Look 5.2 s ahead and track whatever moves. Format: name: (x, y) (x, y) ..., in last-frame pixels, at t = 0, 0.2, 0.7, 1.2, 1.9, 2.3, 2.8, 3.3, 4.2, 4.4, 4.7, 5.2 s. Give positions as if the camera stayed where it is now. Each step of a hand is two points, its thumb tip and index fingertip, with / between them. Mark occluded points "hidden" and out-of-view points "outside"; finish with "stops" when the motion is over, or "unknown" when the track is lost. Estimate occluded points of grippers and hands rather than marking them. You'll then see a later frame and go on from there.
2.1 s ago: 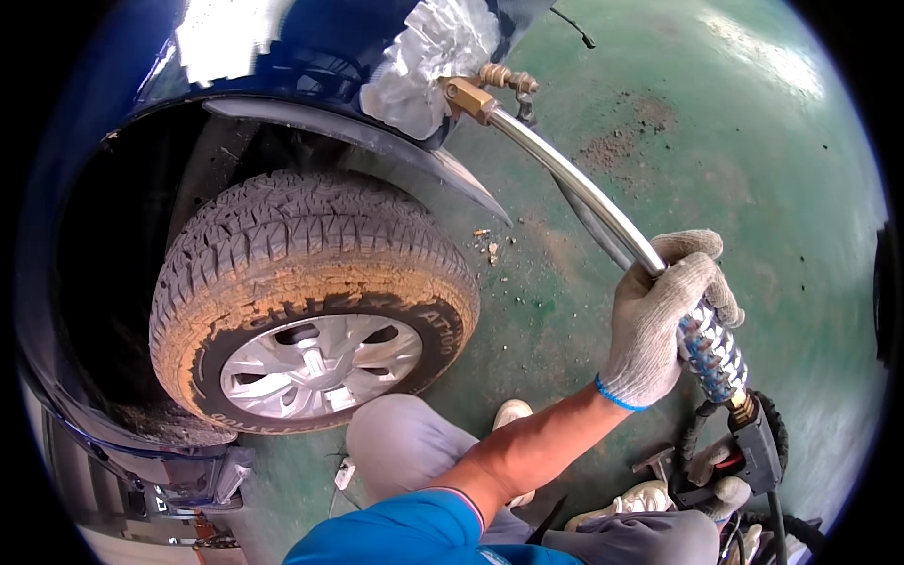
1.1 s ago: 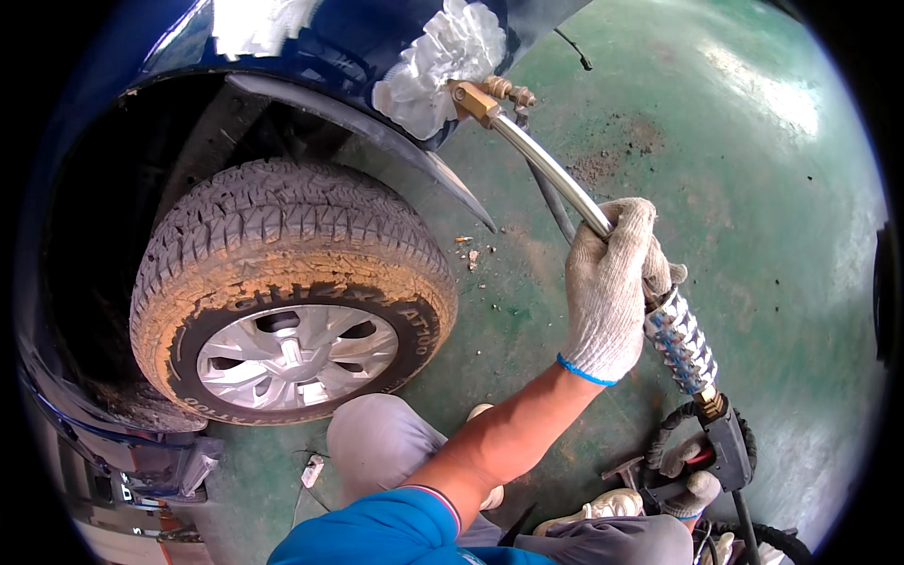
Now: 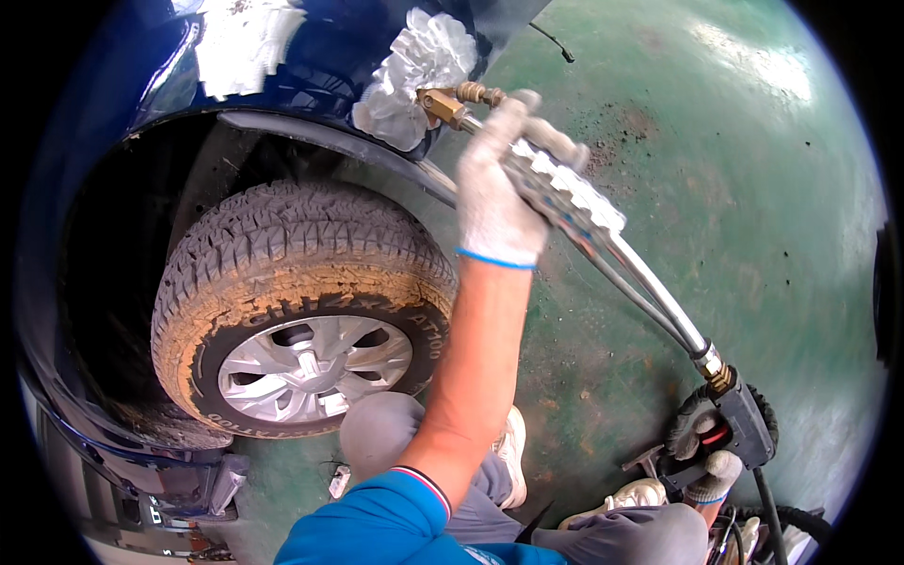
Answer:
slide hammer dent puller welding gun: (621, 251) (637, 295) (586, 227) (591, 221) (623, 256) (602, 229) (596, 223) (575, 214) (543, 237) (585, 207) (583, 193) (582, 196)
left hand: (508, 100)/(536, 106) (702, 310)/(708, 291) (625, 207)/(633, 205) (629, 205)/(634, 202) (527, 105)/(547, 105) (648, 217)/(659, 208) (613, 215)/(635, 206) (499, 172)/(582, 205) (538, 197)/(585, 277) (597, 174)/(630, 202) (592, 160)/(623, 185) (593, 161)/(622, 185)
right hand: (722, 458)/(709, 426) (727, 475)/(716, 442) (716, 460)/(702, 428) (710, 464)/(696, 431) (708, 453)/(698, 420) (708, 466)/(696, 432) (710, 463)/(696, 428) (718, 466)/(702, 435) (702, 453)/(688, 428) (714, 460)/(704, 434) (715, 465)/(708, 437) (720, 466)/(710, 447)

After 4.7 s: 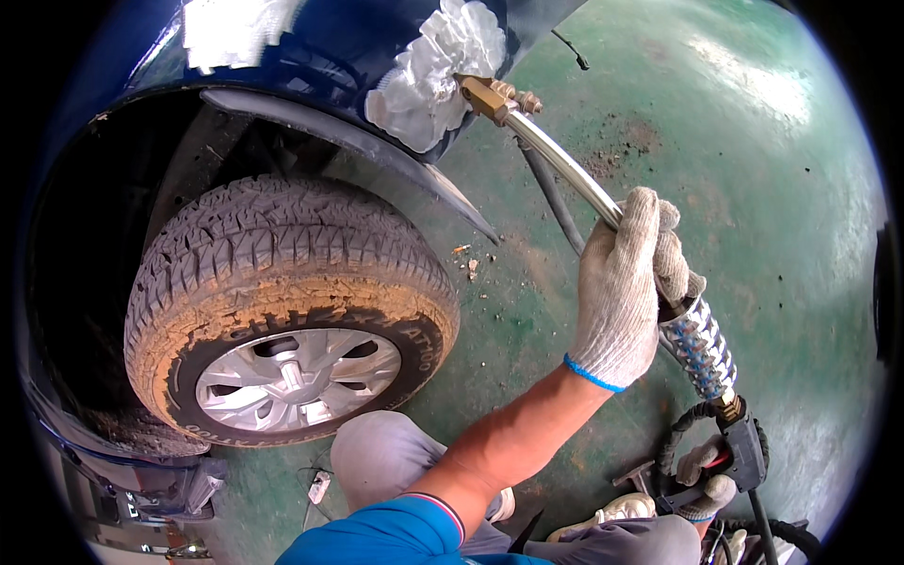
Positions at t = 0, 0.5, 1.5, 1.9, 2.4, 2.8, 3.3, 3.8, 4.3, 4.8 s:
slide hammer dent puller welding gun: (610, 213) (609, 217) (688, 326) (641, 261) (640, 260) (639, 257) (638, 257) (640, 263) (639, 264) (648, 259)
left hand: (640, 186)/(663, 215) (641, 187)/(661, 214) (746, 356)/(750, 349) (698, 264)/(704, 257) (694, 261)/(700, 254) (694, 259)/(700, 253) (695, 258)/(701, 244) (686, 270)/(704, 264) (682, 281)/(704, 267) (634, 232)/(681, 249)
right hand: (713, 486)/(706, 458) (717, 486)/(707, 468) (731, 511)/(723, 483) (721, 482)/(711, 451) (716, 479)/(708, 448) (717, 478)/(709, 448) (722, 474)/(710, 445) (722, 476)/(713, 445) (718, 485)/(710, 454) (731, 476)/(716, 459)

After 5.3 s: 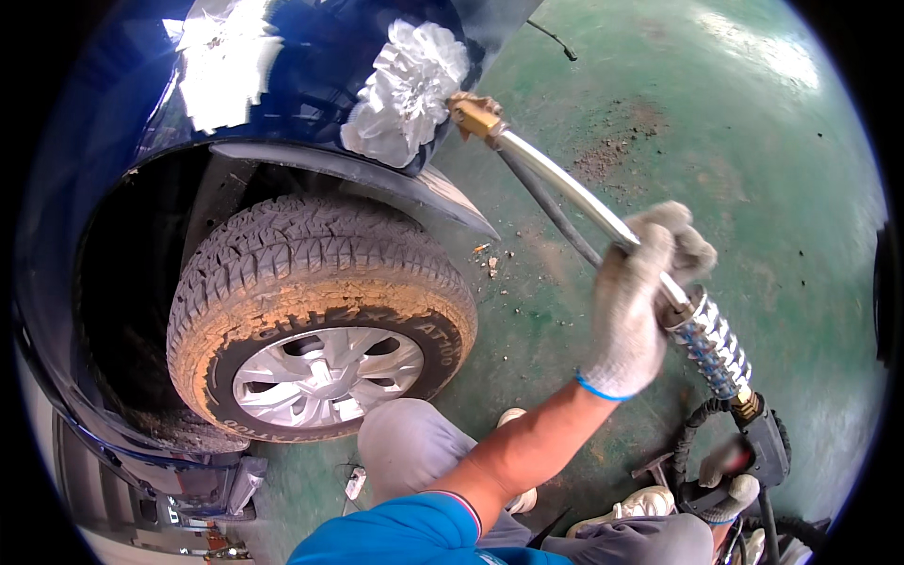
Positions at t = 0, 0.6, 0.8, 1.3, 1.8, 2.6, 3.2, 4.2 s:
slide hammer dent puller welding gun: (624, 237) (588, 205) (572, 210) (593, 193) (593, 196) (640, 239) (552, 188) (587, 204)
left hand: (658, 220)/(679, 210) (607, 187)/(635, 183) (593, 192)/(618, 186) (612, 165)/(632, 163) (630, 155)/(651, 146) (638, 203)/(669, 198) (531, 167)/(586, 236) (609, 181)/(632, 188)
right hand: (735, 474)/(721, 451) (734, 479)/(720, 450) (729, 474)/(715, 446) (772, 489)/(763, 468) (765, 492)/(760, 451) (759, 492)/(747, 459) (741, 490)/(739, 468) (727, 479)/(724, 448)

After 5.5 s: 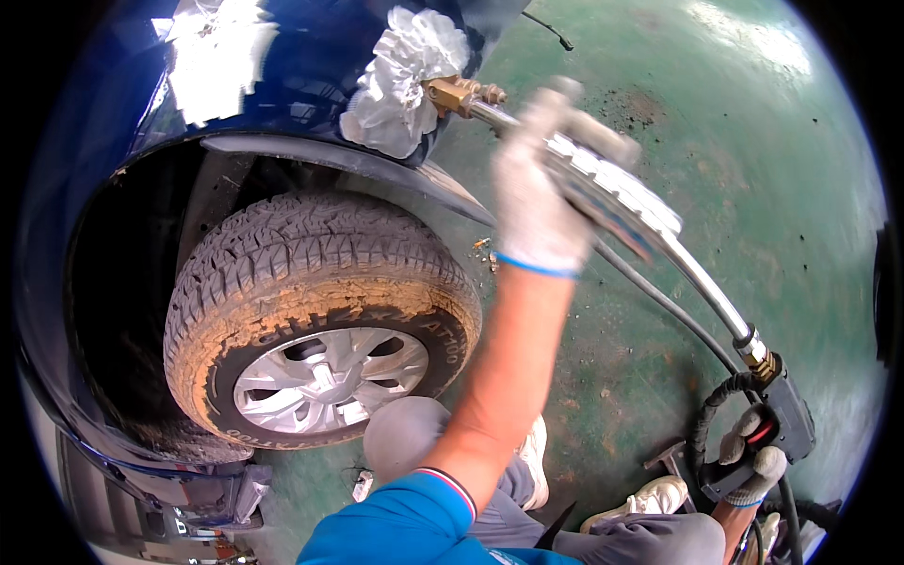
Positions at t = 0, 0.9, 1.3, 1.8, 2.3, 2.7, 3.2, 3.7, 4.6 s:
slide hammer dent puller welding gun: (653, 229) (644, 216) (566, 164) (591, 190) (584, 190) (628, 222) (631, 235) (627, 241) (592, 196)
left hand: (551, 94)/(576, 92) (693, 215)/(711, 210) (554, 142)/(615, 212) (609, 160)/(639, 180) (607, 158)/(635, 177) (680, 205)/(690, 202) (695, 229)/(712, 214) (679, 238)/(701, 220) (619, 169)/(637, 179)
right hand: (764, 459)/(750, 421) (767, 455)/(751, 431) (747, 488)/(746, 446) (761, 465)/(749, 435) (761, 465)/(747, 436) (762, 461)/(747, 436) (748, 471)/(740, 442) (742, 468)/(739, 436) (750, 468)/(741, 436)

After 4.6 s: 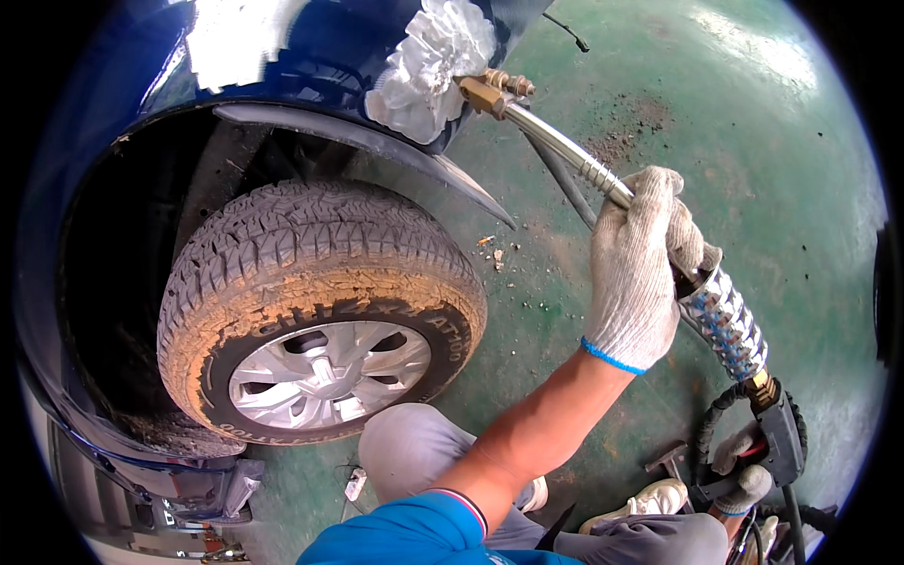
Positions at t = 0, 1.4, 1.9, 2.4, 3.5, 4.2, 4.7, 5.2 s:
slide hammer dent puller welding gun: (620, 195) (683, 238) (614, 175) (623, 195) (628, 184) (694, 245) (644, 200) (608, 177)
left hand: (656, 169)/(670, 181) (582, 98)/(616, 109) (635, 143)/(683, 175) (660, 167)/(673, 180) (663, 159)/(670, 171) (623, 110)/(648, 116) (685, 182)/(693, 176) (627, 137)/(675, 178)
right hand: (758, 470)/(749, 439) (767, 467)/(760, 421) (770, 470)/(761, 435) (759, 474)/(752, 441) (773, 471)/(760, 444) (773, 472)/(762, 446) (774, 467)/(761, 439) (772, 469)/(753, 443)

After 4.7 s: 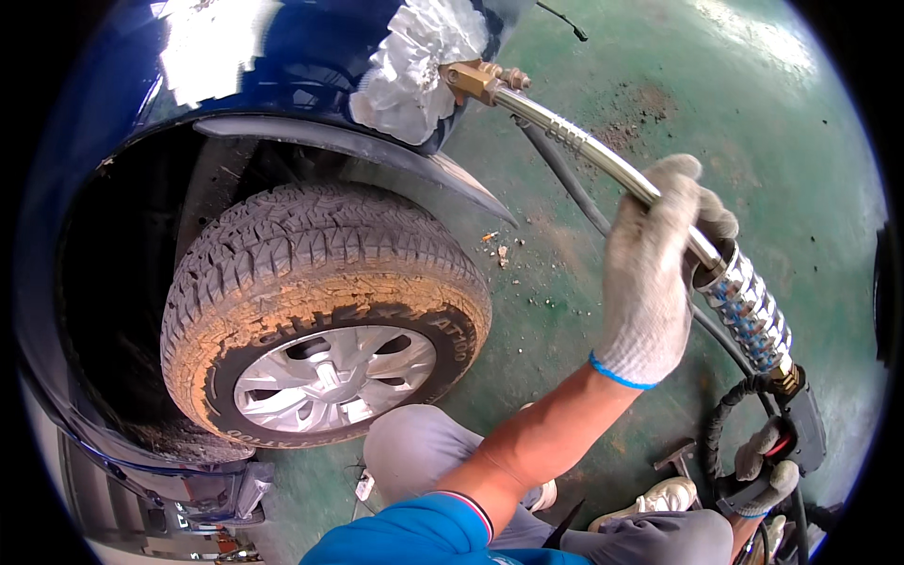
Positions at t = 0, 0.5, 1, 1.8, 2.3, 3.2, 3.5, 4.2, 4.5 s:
slide hammer dent puller welding gun: (646, 194) (607, 171) (604, 203) (624, 176) (657, 209) (578, 145) (624, 167) (619, 169) (616, 170)
left hand: (689, 176)/(697, 169) (625, 128)/(678, 171) (625, 151)/(674, 224) (662, 146)/(676, 161) (711, 183)/(724, 190) (576, 133)/(631, 223) (626, 122)/(679, 173) (642, 129)/(674, 168) (642, 135)/(672, 168)
right hand: (781, 468)/(769, 438) (779, 470)/(761, 442) (757, 477)/(752, 444) (767, 461)/(756, 430) (772, 449)/(759, 408) (730, 488)/(748, 441) (802, 443)/(768, 434) (759, 462)/(753, 428) (758, 461)/(753, 428)

